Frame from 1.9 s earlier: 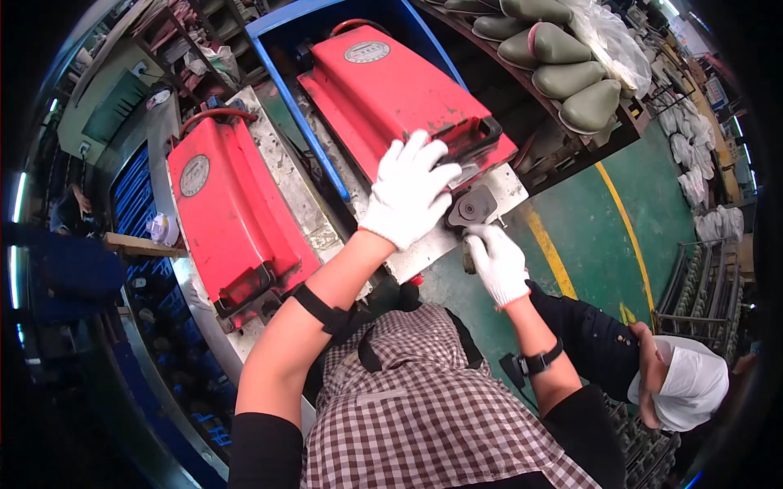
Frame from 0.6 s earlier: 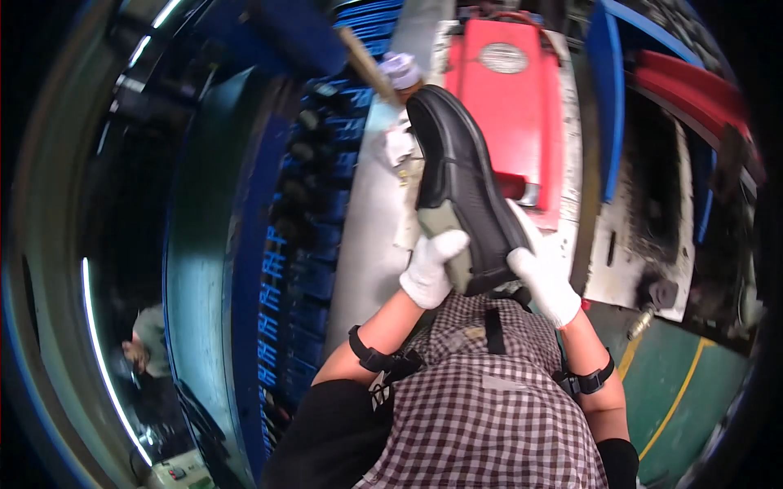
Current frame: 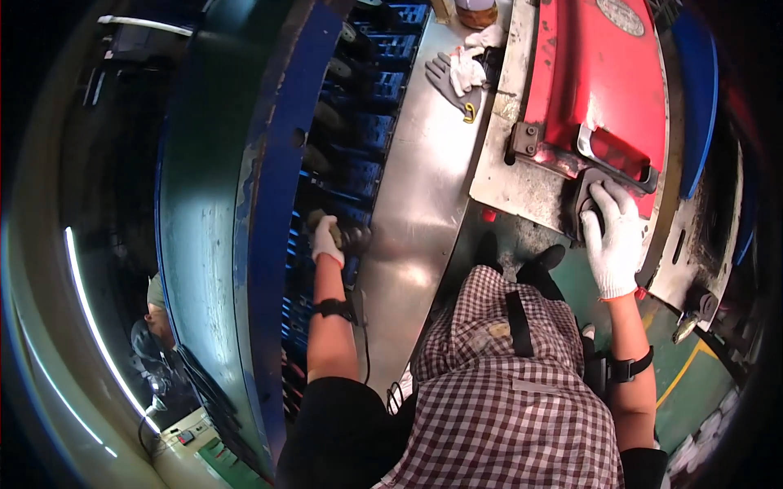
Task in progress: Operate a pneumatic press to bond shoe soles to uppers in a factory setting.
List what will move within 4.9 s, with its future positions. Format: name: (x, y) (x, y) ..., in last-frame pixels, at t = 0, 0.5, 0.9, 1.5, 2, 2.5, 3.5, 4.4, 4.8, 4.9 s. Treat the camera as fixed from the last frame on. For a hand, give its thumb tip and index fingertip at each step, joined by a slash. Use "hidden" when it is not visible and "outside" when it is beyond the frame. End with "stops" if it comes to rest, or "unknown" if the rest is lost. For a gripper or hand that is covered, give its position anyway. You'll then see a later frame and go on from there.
black shoe on a last: (339, 232) (327, 196) (345, 197) (345, 197) (345, 197) hidden hidden hidden hidden hidden
black shoe on a last: hidden hidden hidden (302, 273) (379, 254) (667, 224) (715, 192) hidden hidden hidden
left hand: (326, 216)/(326, 219) (319, 204)/(299, 211) (302, 256)/(300, 263) (283, 270)/(292, 263) (369, 300)/(390, 257) (627, 268)/(574, 117) unknown
right hand: (591, 208)/(596, 181) (555, 216)/(554, 195) (397, 286)/(403, 287) (521, 260)/(520, 242) (494, 277)/(491, 226) (654, 290)/(676, 228) (706, 196)/(725, 187) (683, 334)/(670, 332) (670, 323)/(660, 321) (649, 298)/(637, 303)

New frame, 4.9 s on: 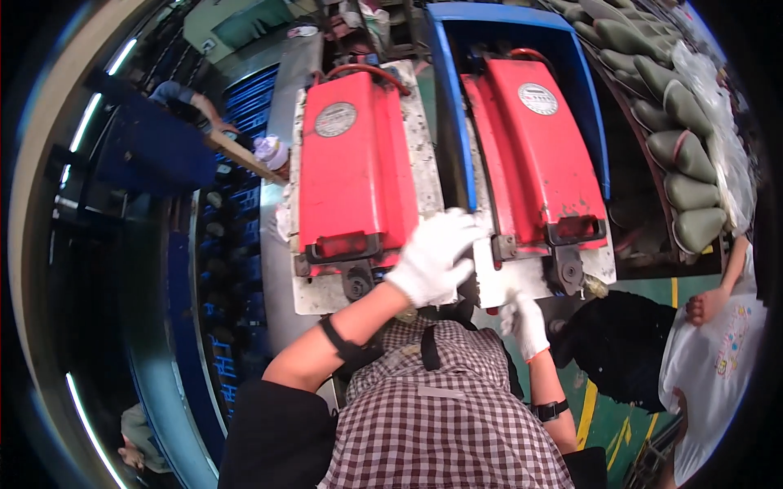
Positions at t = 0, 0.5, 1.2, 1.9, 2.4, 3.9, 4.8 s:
left hand: (466, 261)/(475, 234) (391, 256)/(368, 251) (392, 258)/(374, 245) stops
right hand: (520, 294)/(511, 304) (371, 295)/(389, 294) (371, 292)/(388, 286) (374, 292)/(390, 285) (380, 298)/(397, 307) (386, 294)/(403, 280) (384, 293)/(401, 279)

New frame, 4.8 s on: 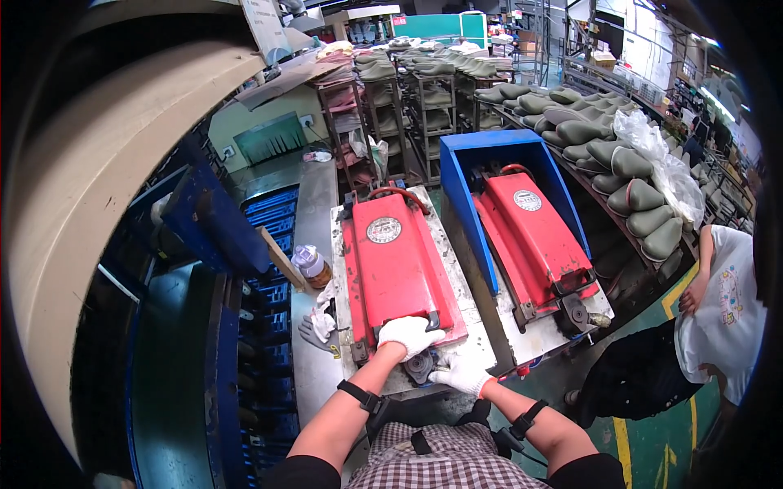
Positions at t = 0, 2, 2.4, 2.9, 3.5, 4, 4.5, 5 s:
red press lid: (396, 269) (392, 196) (375, 207) stops
black shoe on a last: hidden (392, 278) (395, 300) (290, 398) (257, 411) stops
black shoe on a last: hidden hidden hidden hidden hidden outside outside (328, 379)
left hand: (446, 335)/(423, 335) (398, 225)/(385, 180) (331, 348)/(318, 328) (300, 425)/(306, 414) (252, 436)/(249, 450) (253, 483)/(264, 480) outside (341, 423)/(336, 398)
right hand: (430, 376)/(439, 366) (387, 309)/(399, 274) (412, 300)/(405, 287) (400, 363)/(396, 342) (418, 355)/(412, 348) (425, 353)/(421, 345) (419, 355)/(416, 348) (356, 414)/(345, 372)

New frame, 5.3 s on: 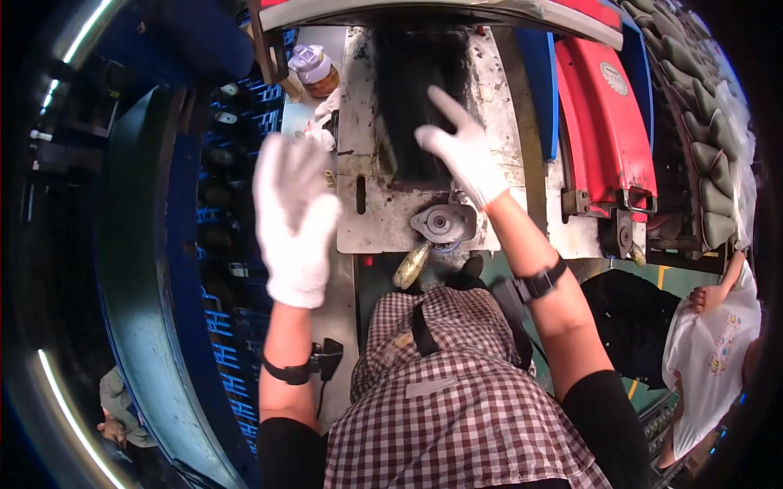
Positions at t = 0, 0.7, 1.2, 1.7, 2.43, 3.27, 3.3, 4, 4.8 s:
red press lid: (609, 122) (609, 122) (609, 122) (609, 122) (609, 122) (710, 96) (714, 100) (649, 59) (649, 59)
red press lid: (453, 7) (475, 1) (438, 83) (433, 93) (446, 102) stops
black shoe on a last: hidden hidden hidden hidden hidden (615, 145) (613, 156) (323, 230) (227, 308)
black shoe on a last: (418, 116) (442, 100) hidden hidden hidden hidden hidden hidden hidden
left hand: (335, 196)/(277, 140) outside (484, 174)/(460, 165) (472, 193)/(449, 182) (589, 240)/(603, 213) (707, 104)/(710, 78) (706, 104)/(705, 73) (326, 271)/(339, 237) (223, 301)/(214, 313)
right hand: (422, 135)/(435, 93) (432, 118)/(461, 92) (437, 282)/(429, 270) (464, 254)/(449, 262) (597, 270)/(609, 266) (604, 153)/(615, 139) (610, 150)/(616, 139) (412, 271)/(395, 215) (458, 220)/(452, 202)

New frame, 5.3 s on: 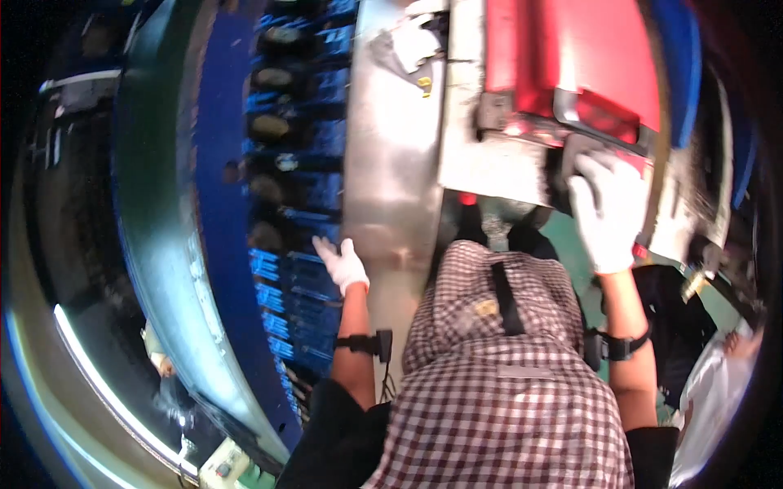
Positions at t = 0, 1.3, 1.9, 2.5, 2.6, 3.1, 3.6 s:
left hand: (344, 241)/(311, 237) (606, 151)/(566, 131) (618, 159)/(583, 133) (630, 168)/(581, 141) (619, 158)/(568, 129) (591, 140)/(557, 118) (587, 139)/(556, 112)
right hand: (578, 181)/(583, 161) (571, 172)/(577, 175) (582, 176)/(590, 171) (583, 174)/(587, 177) (567, 174)/(570, 183) (561, 166)/(568, 170) (549, 167)/(551, 169)

